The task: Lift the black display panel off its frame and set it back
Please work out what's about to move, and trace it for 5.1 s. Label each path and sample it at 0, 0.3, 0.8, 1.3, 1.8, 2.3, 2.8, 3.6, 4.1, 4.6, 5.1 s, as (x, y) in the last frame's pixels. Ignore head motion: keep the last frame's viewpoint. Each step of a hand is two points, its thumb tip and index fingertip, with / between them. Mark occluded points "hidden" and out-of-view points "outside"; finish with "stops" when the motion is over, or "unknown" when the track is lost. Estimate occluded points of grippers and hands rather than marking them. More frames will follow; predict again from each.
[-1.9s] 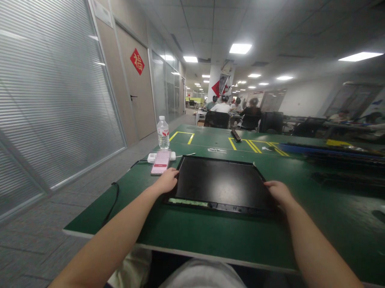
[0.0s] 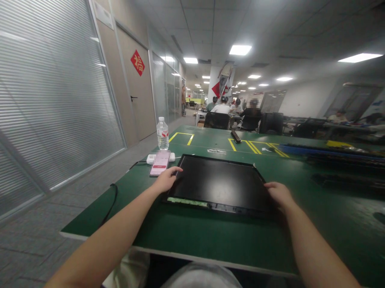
black display panel: (219, 181) (219, 180) (218, 178) (219, 176) (219, 179) (219, 178) (219, 174) (226, 166) (240, 170) (284, 168) (291, 175)
left hand: (173, 178)/(182, 171) (175, 178)/(181, 169) (178, 171)/(177, 165) (181, 169)/(178, 164) (181, 172)/(181, 170) (183, 176)/(182, 169) (183, 171)/(182, 162) (174, 162)/(175, 157) (181, 168)/(181, 166) (185, 180)/(188, 176) (187, 184)/(191, 180)
right hand: (270, 192)/(263, 187) (270, 192)/(263, 186) (269, 192)/(263, 187) (268, 192)/(263, 187) (270, 192)/(263, 187) (270, 192)/(263, 187) (265, 185)/(264, 180) (277, 170)/(273, 167) (280, 176)/(283, 173) (295, 179)/(301, 179) (300, 182)/(310, 184)

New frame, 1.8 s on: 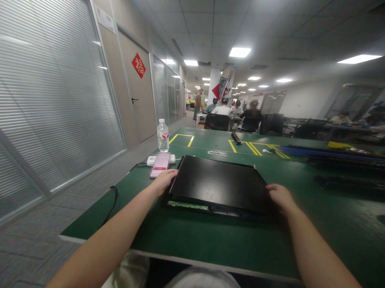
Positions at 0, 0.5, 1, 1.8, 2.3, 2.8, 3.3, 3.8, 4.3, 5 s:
black display panel: (219, 182) (219, 180) (219, 176) (226, 168) (240, 172) (285, 170) (292, 177) (291, 179) (287, 178) (286, 177)
left hand: (181, 174)/(182, 172) (183, 178)/(183, 171) (184, 173)/(182, 164) (174, 164)/(175, 160) (182, 170)/(181, 168) (185, 182)/(188, 178) (187, 186)/(191, 182) (190, 191)/(192, 186) stops
right hand: (271, 195)/(264, 189) (271, 195)/(264, 189) (266, 187)/(265, 182) (278, 173)/(274, 169) (281, 178)/(284, 175) (296, 181)/(303, 181) (301, 185)/(311, 186) (298, 186)/(309, 186) (291, 188)/(297, 188) (288, 188)/(291, 184)

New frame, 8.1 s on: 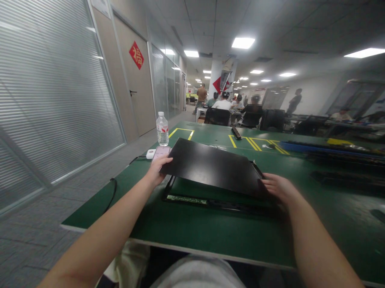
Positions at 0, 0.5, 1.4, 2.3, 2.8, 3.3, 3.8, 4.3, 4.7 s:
black display panel: (214, 166) (217, 168) (219, 173) stops
left hand: (174, 160)/(177, 155) (180, 164)/(182, 158) (183, 169)/(186, 163) (184, 170)/(182, 162) stops
right hand: (264, 177)/(261, 175) (269, 177)/(267, 174) (270, 179)/(269, 179) (268, 180)/(267, 181) (266, 180)/(264, 182) stops

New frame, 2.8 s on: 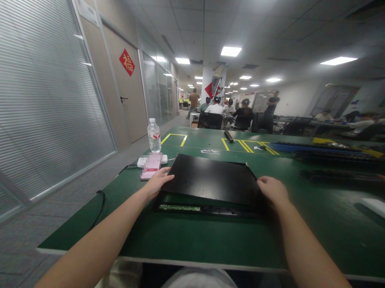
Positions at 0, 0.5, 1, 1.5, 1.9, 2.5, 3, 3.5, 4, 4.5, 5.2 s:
left hand: (177, 177)/(174, 169) (177, 177)/(175, 169) (177, 177)/(174, 169) (176, 177)/(174, 169) (177, 177)/(174, 169) (176, 175)/(174, 168) (177, 176)/(174, 170) (176, 182)/(173, 179) (177, 185)/(173, 182) (175, 185)/(173, 181) (177, 203)/(185, 185)

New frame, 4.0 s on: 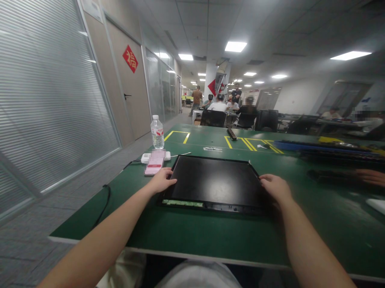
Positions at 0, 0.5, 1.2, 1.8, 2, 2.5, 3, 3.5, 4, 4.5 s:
left hand: (180, 181)/(176, 178) (178, 181)/(176, 178) (180, 198)/(188, 182) (176, 200)/(187, 185) (177, 200)/(187, 186) (180, 190)/(185, 181) (171, 177)/(176, 175) stops
right hand: (263, 181)/(260, 179) (263, 181)/(259, 180) (263, 181)/(260, 180) (255, 184)/(251, 180) (256, 184)/(250, 181) (258, 182)/(253, 179) (263, 187)/(258, 183) stops

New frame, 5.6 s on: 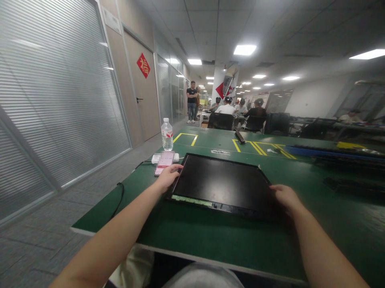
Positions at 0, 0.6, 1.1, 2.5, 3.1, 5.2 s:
black display panel: (224, 181) (224, 179) (224, 178) (223, 180) (226, 175) (291, 173)
left hand: (179, 176)/(184, 167) (183, 170)/(182, 164) (186, 169)/(185, 167) (189, 176)/(186, 170) (189, 168)/(187, 160) (189, 186)/(191, 180)

